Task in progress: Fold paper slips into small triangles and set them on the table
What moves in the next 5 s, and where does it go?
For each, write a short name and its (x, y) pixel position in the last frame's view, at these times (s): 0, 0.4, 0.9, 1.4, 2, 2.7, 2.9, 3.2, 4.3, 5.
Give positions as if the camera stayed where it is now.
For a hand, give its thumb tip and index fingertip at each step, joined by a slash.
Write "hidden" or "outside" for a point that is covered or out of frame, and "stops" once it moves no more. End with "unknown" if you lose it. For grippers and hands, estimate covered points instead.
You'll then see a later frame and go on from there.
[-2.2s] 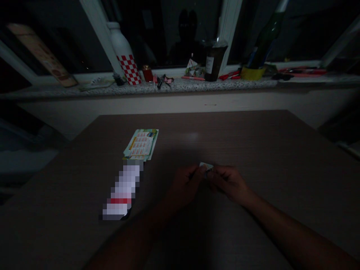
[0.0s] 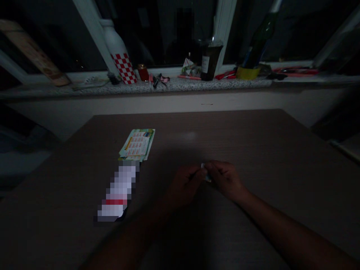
small folded printed paper: (206, 173) (205, 170) (204, 164) (205, 182) (204, 181) (202, 164) (201, 162) (200, 157) (204, 160) (198, 164)
left hand: (205, 170)/(203, 181) (204, 168)/(203, 178) (201, 166)/(203, 174) (201, 175)/(201, 180) (200, 171)/(200, 176) (193, 163)/(192, 166) (190, 160)/(190, 163) (186, 156)/(187, 158) (201, 163)/(201, 166) (200, 166)/(196, 165)
right hand: (208, 165)/(210, 180) (207, 164)/(209, 178) (207, 166)/(208, 175) (206, 176)/(210, 186) (205, 171)/(210, 183) (209, 159)/(205, 163) (210, 158)/(206, 161) (214, 154)/(211, 159) (212, 157)/(210, 159) (200, 164)/(202, 171)

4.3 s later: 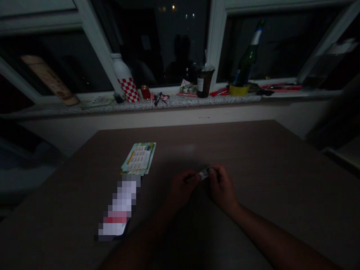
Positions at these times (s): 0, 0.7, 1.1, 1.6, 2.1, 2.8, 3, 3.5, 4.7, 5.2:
left hand: (201, 176)/(201, 180) (200, 180)/(196, 179) (199, 180)/(193, 176) (197, 179)/(193, 178) (199, 179)/(195, 175) (199, 178)/(194, 172) (200, 180)/(197, 177) (201, 181)/(198, 180) (197, 174)/(198, 178) (191, 172)/(193, 170)
right hand: (210, 171)/(209, 172) (199, 178)/(202, 185) (200, 181)/(201, 187) (200, 182)/(200, 186) (200, 179)/(202, 184) (199, 177)/(200, 180) (199, 178)/(200, 180) (201, 178)/(201, 182) (203, 176)/(204, 177) (201, 176)/(203, 177)

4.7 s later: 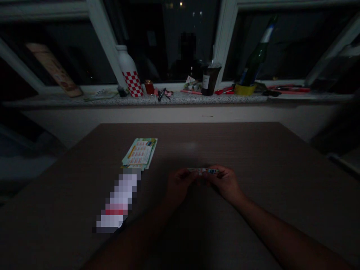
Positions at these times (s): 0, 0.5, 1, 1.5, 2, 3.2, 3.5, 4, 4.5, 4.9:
small folded printed paper: (202, 172) (203, 172) (204, 171) (204, 173) (201, 171) (201, 179) (201, 181) (200, 183) stops
left hand: (198, 172)/(199, 176) (193, 169)/(195, 167) (193, 170)/(193, 166) (203, 180)/(200, 178) (201, 178)/(200, 180) (203, 180)/(199, 182) (203, 181)/(199, 183) (202, 179)/(198, 181) stops
right hand: (204, 174)/(205, 175) (203, 174)/(204, 175) (204, 173)/(206, 175) (203, 176)/(204, 176) (202, 178)/(203, 177) (202, 179)/(206, 189) (203, 179)/(206, 191) (202, 178)/(204, 180) (201, 178)/(203, 179) (201, 177)/(201, 178)

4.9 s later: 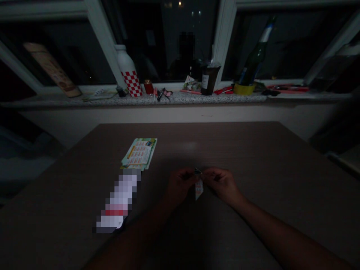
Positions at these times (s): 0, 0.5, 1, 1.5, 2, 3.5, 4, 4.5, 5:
small folded printed paper: (199, 184) (200, 185) (200, 189) (195, 187) (208, 166) (199, 174) (198, 179) (199, 185) (198, 187)
left hand: (201, 177)/(199, 178) (200, 177)/(199, 177) (199, 175)/(199, 176) (196, 173)/(194, 178) (198, 177)/(197, 169) (199, 175)/(198, 177) (200, 177)/(198, 177) (199, 175)/(199, 177) (197, 173)/(197, 174)

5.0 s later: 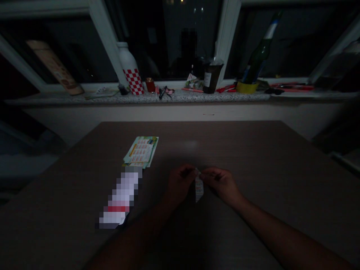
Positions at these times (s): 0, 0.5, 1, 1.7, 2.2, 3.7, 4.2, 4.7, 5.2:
small folded printed paper: (199, 185) (202, 176) (205, 175) (202, 173) (198, 172) (198, 172) (199, 177) (200, 178) (197, 177)
left hand: (198, 171)/(197, 173) (201, 175)/(202, 179) (203, 178)/(204, 179) (200, 176)/(201, 175) (197, 174)/(197, 173) (198, 173)/(192, 170) (199, 173)/(195, 171) (200, 173)/(197, 172) (196, 171)/(192, 169)
right hand: (201, 176)/(201, 176) (207, 169)/(205, 171) (209, 169)/(209, 174) (204, 174)/(204, 171) (201, 174)/(202, 174) (201, 182)/(196, 173) (201, 181)/(194, 176) (201, 181)/(195, 179) (199, 179)/(192, 176)

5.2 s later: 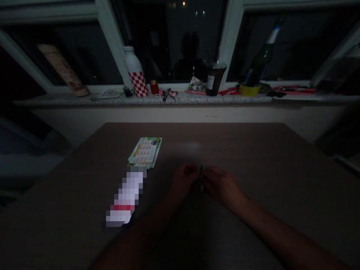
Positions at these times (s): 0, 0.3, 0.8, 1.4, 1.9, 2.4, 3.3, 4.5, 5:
small folded printed paper: (201, 177) (193, 167) (173, 151) (172, 152) (171, 151) (170, 146) (173, 150) stops
green and white printed paper slip: hidden hidden hidden hidden hidden (147, 144) (199, 169) (208, 181) (209, 181)
left hand: (201, 172)/(196, 169) (186, 164)/(184, 161) (166, 158)/(165, 156) (152, 161)/(148, 161) (150, 158)/(148, 161) (150, 153)/(149, 156) (192, 162)/(187, 157) (204, 177)/(199, 172) (202, 176)/(199, 172)
right hand: (203, 179)/(197, 176) (195, 170)/(192, 170) (174, 155)/(172, 154) (173, 153)/(173, 150) (172, 153)/(171, 151) (160, 155)/(158, 153) (199, 165)/(197, 158) (206, 176)/(206, 170) (206, 176)/(206, 171)

